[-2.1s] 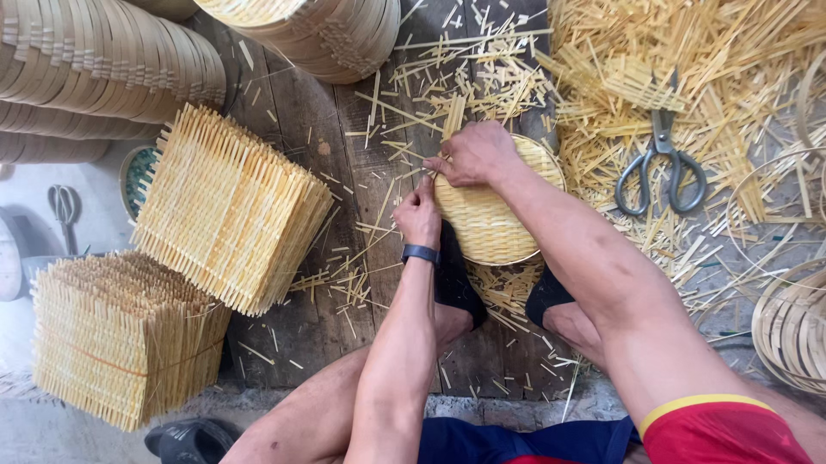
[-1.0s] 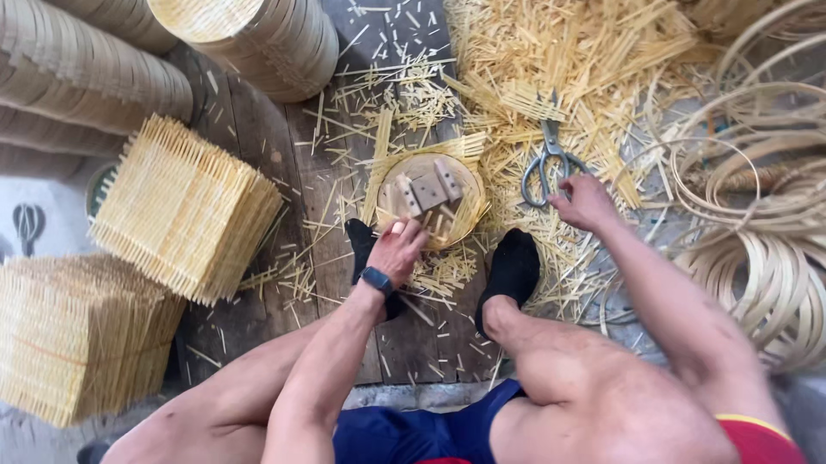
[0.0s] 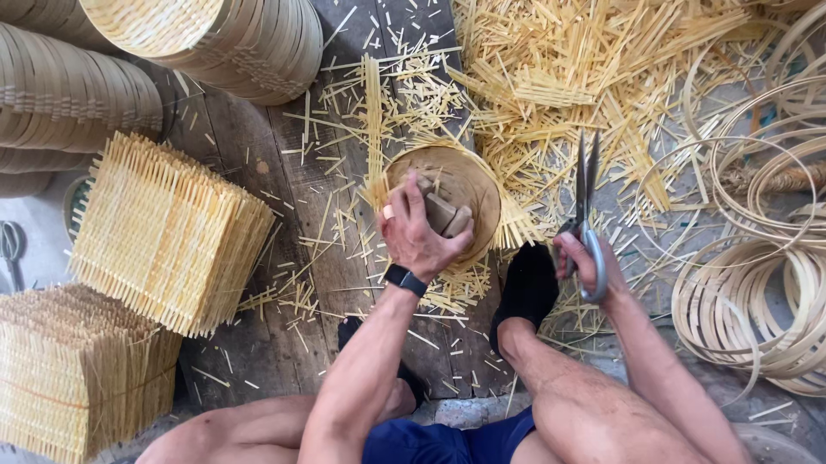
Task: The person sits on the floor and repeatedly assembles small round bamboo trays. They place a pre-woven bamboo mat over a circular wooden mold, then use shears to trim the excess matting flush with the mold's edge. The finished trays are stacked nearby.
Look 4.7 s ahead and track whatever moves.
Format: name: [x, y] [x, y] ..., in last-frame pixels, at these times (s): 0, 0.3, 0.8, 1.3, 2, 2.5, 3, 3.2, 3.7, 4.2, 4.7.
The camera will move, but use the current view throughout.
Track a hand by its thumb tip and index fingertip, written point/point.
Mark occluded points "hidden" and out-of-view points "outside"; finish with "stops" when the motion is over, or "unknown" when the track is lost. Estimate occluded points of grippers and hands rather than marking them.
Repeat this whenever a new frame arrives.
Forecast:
large metal shears: [582, 222] [540, 210] [535, 215] [533, 189] [510, 179] [518, 178] [523, 178] [520, 172] [511, 174] [507, 177] [500, 177]
round wooden mold with handle: [441, 204] [444, 209] [444, 207] [455, 212] [455, 221] [451, 217] [453, 220] [454, 220] [443, 213] [446, 219] [449, 220]
round woven bamboo tray: [444, 206] [447, 211] [445, 210] [454, 216] [453, 223] [450, 220] [450, 221] [451, 221] [439, 215] [443, 220] [448, 222]
left hand: [464, 228]/[412, 172] [467, 231]/[426, 174] [468, 229]/[418, 171] [468, 244]/[451, 180] [450, 258]/[463, 191] [453, 239]/[423, 177] [434, 246]/[450, 178] [434, 243]/[454, 178] [470, 230]/[403, 191] [462, 245]/[419, 180] [453, 259]/[442, 181]
right hand: [564, 240]/[563, 248] [532, 225]/[559, 222] [519, 231]/[538, 246] [558, 202]/[571, 191] [533, 188]/[552, 181] [546, 185]/[560, 179] [549, 184]/[563, 179] [537, 187]/[559, 175] [529, 196]/[550, 171] [526, 197]/[548, 177] [527, 186]/[544, 168]

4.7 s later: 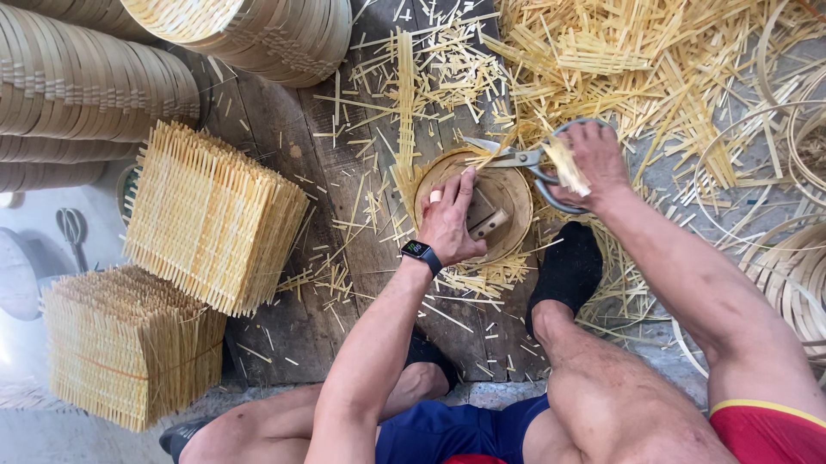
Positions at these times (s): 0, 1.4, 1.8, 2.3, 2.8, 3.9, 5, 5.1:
large metal shears: [529, 159] [532, 154] [529, 155] [530, 157] [529, 158] [641, 51] [631, 135] [631, 135]
round wooden mold with handle: [475, 205] [472, 202] [470, 202] [474, 209] [473, 209] [461, 187] [477, 201] [479, 199]
round woven bamboo tray: [474, 206] [472, 204] [470, 204] [474, 210] [473, 211] [461, 187] [477, 201] [479, 199]
left hand: [478, 245]/[467, 164] [464, 239]/[463, 164] [498, 226]/[475, 184] [484, 253]/[488, 205] [471, 258]/[490, 214] [529, 279]/[504, 238] [495, 146]/[486, 137] [499, 144]/[485, 138]
right hand: [559, 167]/[578, 147] [557, 164]/[578, 153] [562, 168]/[576, 145] [580, 153]/[576, 149] [553, 165]/[572, 154] [624, 77]/[673, 74] [515, 182]/[525, 178] [521, 181]/[531, 181]

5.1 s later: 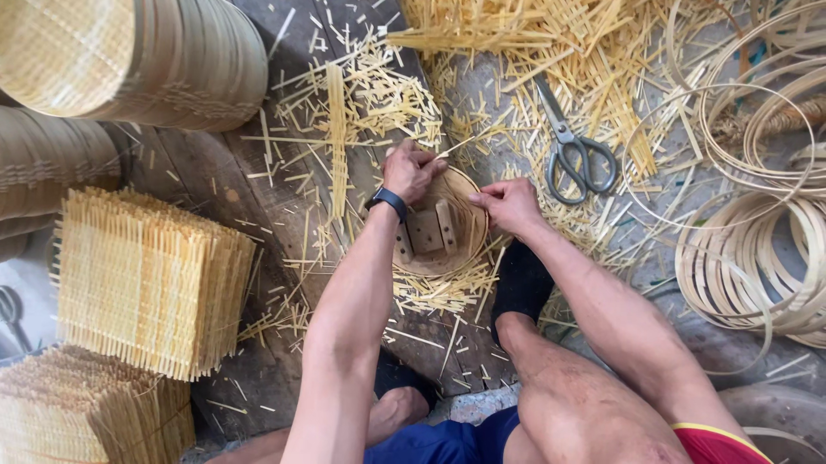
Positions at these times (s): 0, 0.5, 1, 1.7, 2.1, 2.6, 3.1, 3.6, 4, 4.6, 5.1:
round wooden mold with handle: [432, 223] [435, 219] [434, 224] [436, 215] [431, 210] [438, 235] [445, 227] [551, 167] [549, 177] stops
round woven bamboo tray: [432, 223] [434, 219] [433, 226] [435, 218] [430, 214] [421, 231] [427, 219] [400, 210] [381, 205] [27, 96] [44, 111]
left hand: [445, 164]/[430, 159] [372, 177]/[368, 200] [384, 216]/[375, 213] [419, 260]/[422, 257] [423, 256]/[420, 249] [411, 261]/[402, 232] [409, 245]/[405, 220] [342, 189]/[356, 200] [431, 242]/[433, 220] [99, 115]/[114, 97] [179, 116]/[133, 92]
right hand: [472, 197]/[482, 195] [480, 220]/[484, 218] [481, 222]/[481, 225] [480, 234]/[479, 235] [475, 233]/[481, 227] [451, 230]/[431, 223] [459, 227]/[439, 217] [545, 193]/[589, 148] [527, 197]/[566, 147] [524, 196]/[563, 145] [520, 193]/[558, 146]

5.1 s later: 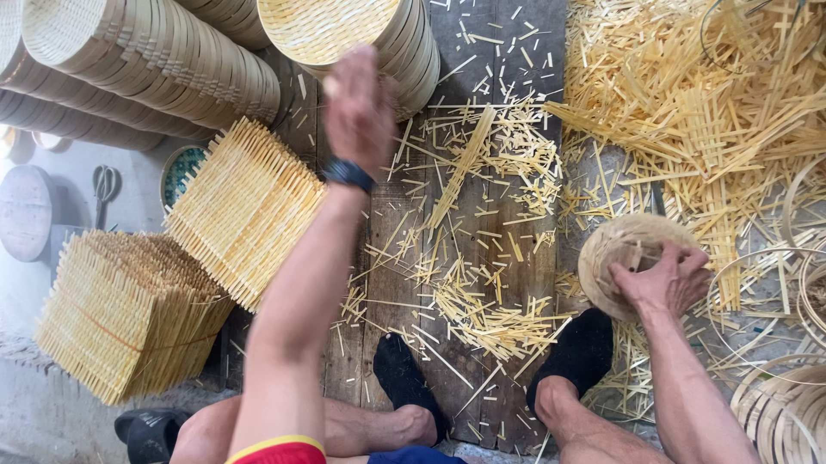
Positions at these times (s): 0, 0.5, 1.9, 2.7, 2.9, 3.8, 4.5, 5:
round wooden mold with handle: [638, 266] [508, 229] [495, 222] [495, 222] [495, 222] hidden hidden hidden
square woven bamboo mat: [245, 213] [245, 213] [280, 203] [271, 187] [270, 172] [487, 225] [490, 233] [490, 233]
left hand: [387, 79]/[374, 47] [461, 226]/[445, 204] [348, 260]/[292, 211] [273, 241]/[284, 197] [249, 234]/[268, 190] [427, 238]/[419, 234] [407, 223]/[377, 199] [452, 212]/[493, 213]
right hand: [607, 269]/[656, 245] [547, 245]/[542, 244] [561, 269]/[555, 268] [565, 268]/[560, 267] [573, 264]/[563, 264] [544, 253]/[545, 242] [751, 377]/[752, 369] [714, 305]/[679, 303]

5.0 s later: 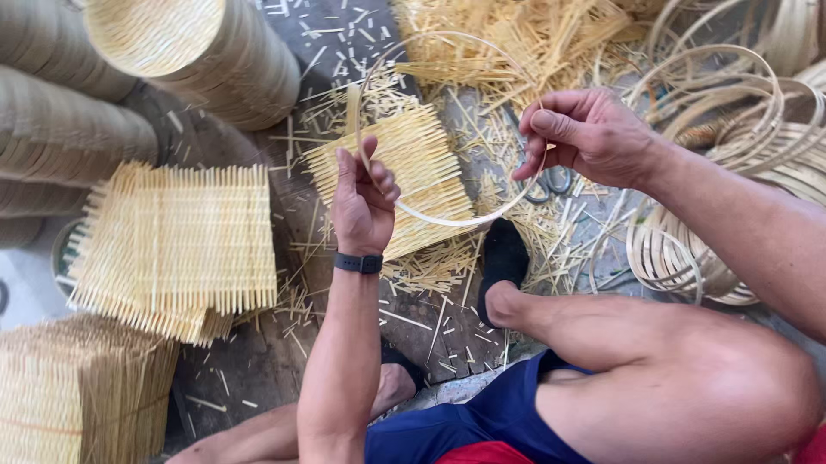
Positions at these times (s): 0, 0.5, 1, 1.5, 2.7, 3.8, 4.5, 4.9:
thin bamboo hoop: [449, 129] [412, 190] [401, 187] [401, 211] [393, 189] [401, 191] [401, 196] [402, 198]
left hand: [340, 153]/[374, 144] [313, 181]/[330, 196] [304, 198]/[319, 216] [322, 192]/[333, 210] [337, 208]/[331, 202] [354, 213]/[344, 214] [351, 215]/[342, 216] [350, 219]/[344, 223]
right hand: [537, 117]/[522, 134] [464, 106]/[490, 138] [458, 119]/[476, 151] [459, 130]/[459, 162] [440, 163]/[441, 158] [448, 169]/[451, 161] [448, 177]/[453, 169] [449, 177]/[452, 167]

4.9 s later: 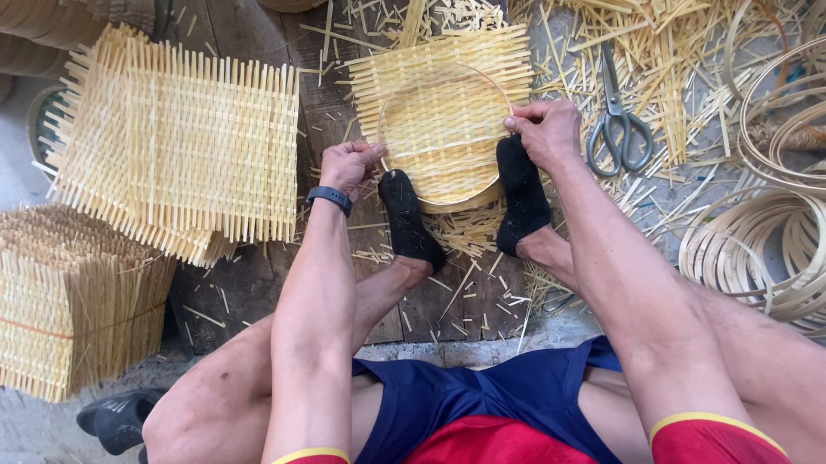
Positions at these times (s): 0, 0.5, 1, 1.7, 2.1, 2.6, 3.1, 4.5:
square woven bamboo mat: [443, 116] [443, 116] [443, 116] [462, 110] [461, 112] [452, 132] [449, 139] [462, 133]
thin bamboo hoop: [445, 134] [444, 133] [445, 129] [460, 121] [458, 118] [452, 127] [450, 133] hidden
left hand: [381, 146]/[373, 148] [382, 146]/[358, 136] [384, 145]/[373, 140] [442, 53]/[440, 49] [437, 55]/[438, 62] [437, 48]/[435, 58] [439, 55]/[428, 80] [443, 192]/[451, 174]
right hand: [507, 121]/[514, 109] [507, 118]/[512, 109] [508, 115]/[513, 105] [430, 183]/[420, 141] [425, 194]/[418, 147] [465, 60]/[460, 58] [485, 54]/[489, 95] [634, 167]/[636, 173]

